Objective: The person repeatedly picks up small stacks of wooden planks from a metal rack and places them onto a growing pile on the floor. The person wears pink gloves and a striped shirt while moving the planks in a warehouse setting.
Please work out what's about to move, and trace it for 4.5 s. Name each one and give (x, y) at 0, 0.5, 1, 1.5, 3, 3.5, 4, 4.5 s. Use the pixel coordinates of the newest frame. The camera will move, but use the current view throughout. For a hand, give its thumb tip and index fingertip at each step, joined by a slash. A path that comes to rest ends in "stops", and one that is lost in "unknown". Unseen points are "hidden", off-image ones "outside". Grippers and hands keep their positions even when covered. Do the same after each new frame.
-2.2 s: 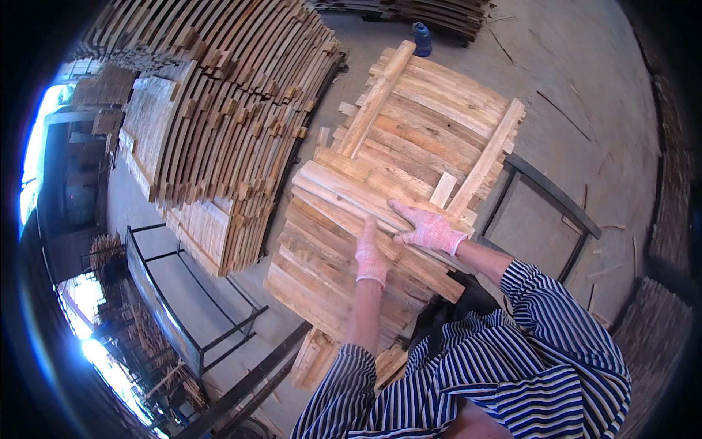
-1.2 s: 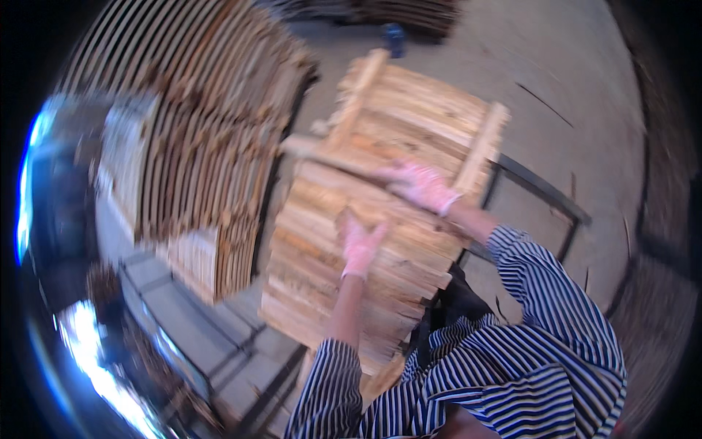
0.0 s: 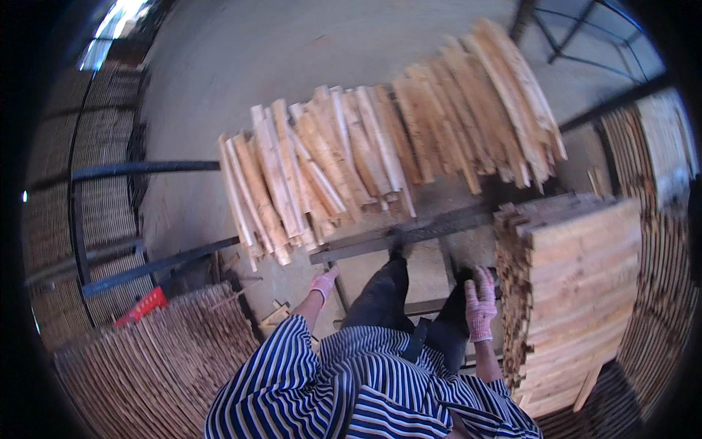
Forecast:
bundle of wooden planks: hidden (272, 163) (301, 155) (311, 158) (656, 154) (632, 301) (587, 365) (582, 338)
left hand: (337, 285)/(326, 271) (285, 182)/(269, 184) (299, 183)/(294, 179) (318, 184)/(324, 190) (588, 259)/(598, 204) (612, 309)/(622, 305) (603, 362)/(596, 347) (601, 342)/(592, 325)
right hand: (470, 284)/(477, 268) (344, 231)/(352, 215) (307, 178)/(314, 174) (315, 180)/(324, 171) (573, 321)/(619, 287) (594, 326)/(613, 327) (579, 385)/(584, 388) (576, 374)/(582, 378)

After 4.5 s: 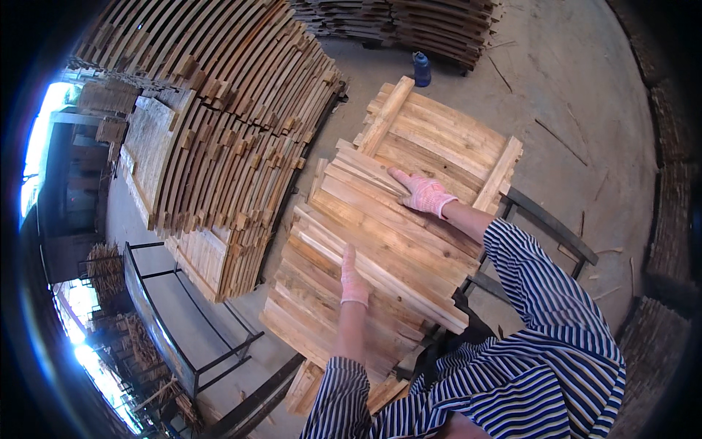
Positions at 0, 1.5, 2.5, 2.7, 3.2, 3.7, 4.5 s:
bundle of wooden planks: (373, 263) (389, 246) (399, 213) (399, 213) hidden hidden hidden
left hand: (349, 246)/(356, 243) (351, 225)/(367, 222) (412, 235)/(371, 210) (392, 298)/(361, 290) (472, 410)/(485, 395) (469, 422)/(479, 409) (450, 433)/(447, 424)
right hand: (400, 198)/(393, 168) (406, 198)/(401, 178) (411, 177)/(402, 157) (407, 171)/(402, 151) (429, 399)/(416, 396) (439, 426)/(429, 425) (445, 436)/(435, 424)

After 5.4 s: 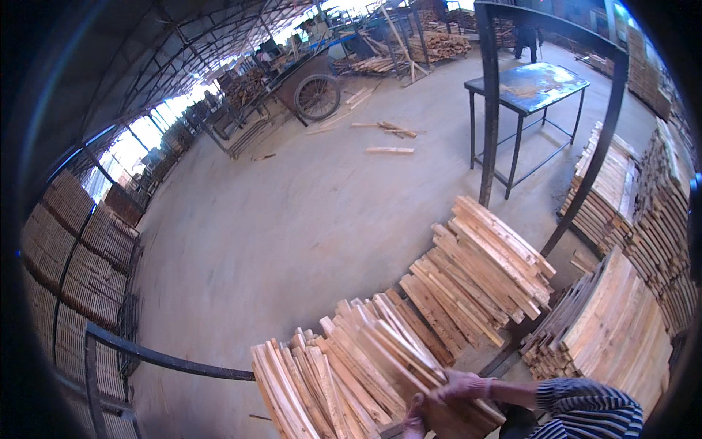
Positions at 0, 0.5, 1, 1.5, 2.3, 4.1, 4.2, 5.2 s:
bundle of wooden planks: (422, 379) (507, 315) (673, 256) (669, 298) (643, 369) (647, 366) (649, 363) (647, 379)
left hand: (406, 392)/(413, 389) (501, 338)/(489, 322) (658, 324)/(653, 276) (658, 329)/(661, 303) (649, 346)/(639, 349) (654, 343)/(640, 347) (654, 344)/(640, 347) (663, 355)/(649, 361)
right hand: (431, 403)/(435, 386) (517, 378)/(534, 341) (658, 335)/(670, 300) (648, 348)/(657, 333) (643, 394)/(650, 388) (651, 369)/(659, 364) (650, 369)/(659, 363) unknown

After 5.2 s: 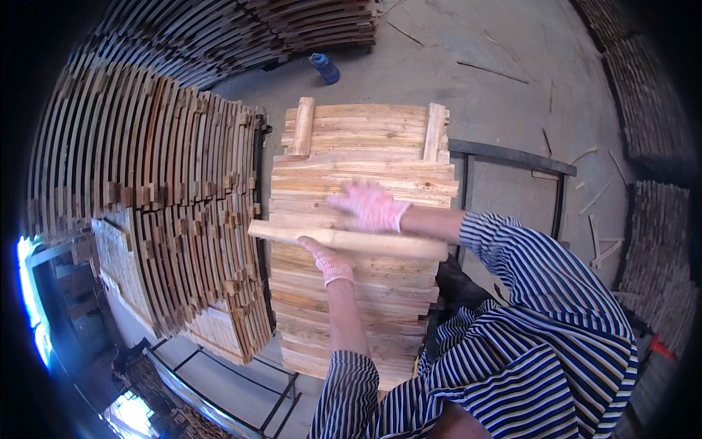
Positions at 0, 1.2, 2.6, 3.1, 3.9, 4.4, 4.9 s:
bundle of wooden planks: (349, 239) (361, 203) hidden hidden hidden hidden hidden
bundle of wooden planks: hidden hidden (478, 383) (469, 386) (467, 397) outside outside
left hand: (305, 233)/(321, 226) (371, 225)/(322, 208) (502, 363)/(497, 353) (478, 382)/(477, 368) (474, 404)/(472, 394) outside outside
right hand: (348, 220)/(335, 198) (375, 149)/(363, 140) (481, 385)/(470, 389) (477, 389)/(471, 383) (483, 405)/(467, 400) (456, 438)/(435, 436) (409, 426)/(378, 427)

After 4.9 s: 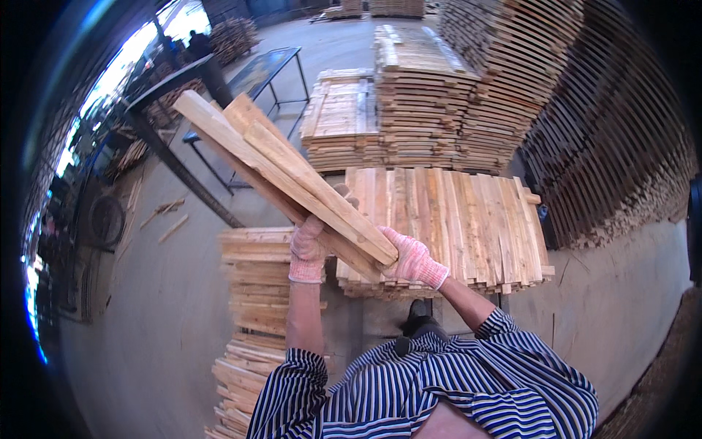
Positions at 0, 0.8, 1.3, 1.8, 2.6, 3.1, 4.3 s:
bundle of wooden planks: (302, 192) (418, 179) (453, 198) (485, 225) (513, 212) (516, 234) hidden
left hand: (319, 214)/(332, 190) (424, 191)/(418, 178) (453, 173)/(451, 181) (481, 198)/(479, 210) (517, 208)/(502, 200) (499, 242)/(502, 214) (312, 368)/(319, 372)
right hand: (375, 266)/(376, 231) (421, 224)/(429, 200) (463, 208)/(474, 199) (510, 230)/(520, 216) (521, 216)/(527, 208) (533, 231)/(533, 226) (333, 364)/(330, 347)

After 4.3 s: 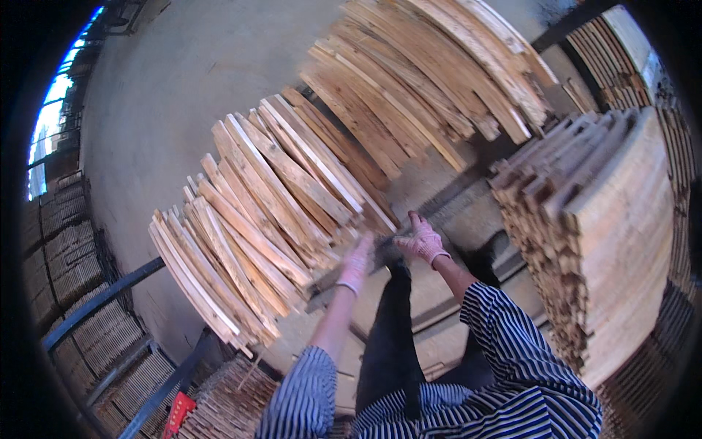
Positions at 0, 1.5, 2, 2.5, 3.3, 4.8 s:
bundle of wooden planks: (335, 159) (314, 255) (305, 259) (293, 268) hidden (624, 292)
single wooden plank: (340, 137) (328, 128) (327, 140) (346, 171) hidden (630, 390)
left hand: (368, 231)/(368, 235) (337, 281)/(347, 268) (301, 253)/(309, 249) (298, 259)/(304, 253) unknown
right hand: (393, 243)/(409, 214) (365, 182)/(387, 163) (369, 192)/(387, 176) (403, 216)/(395, 202) unknown

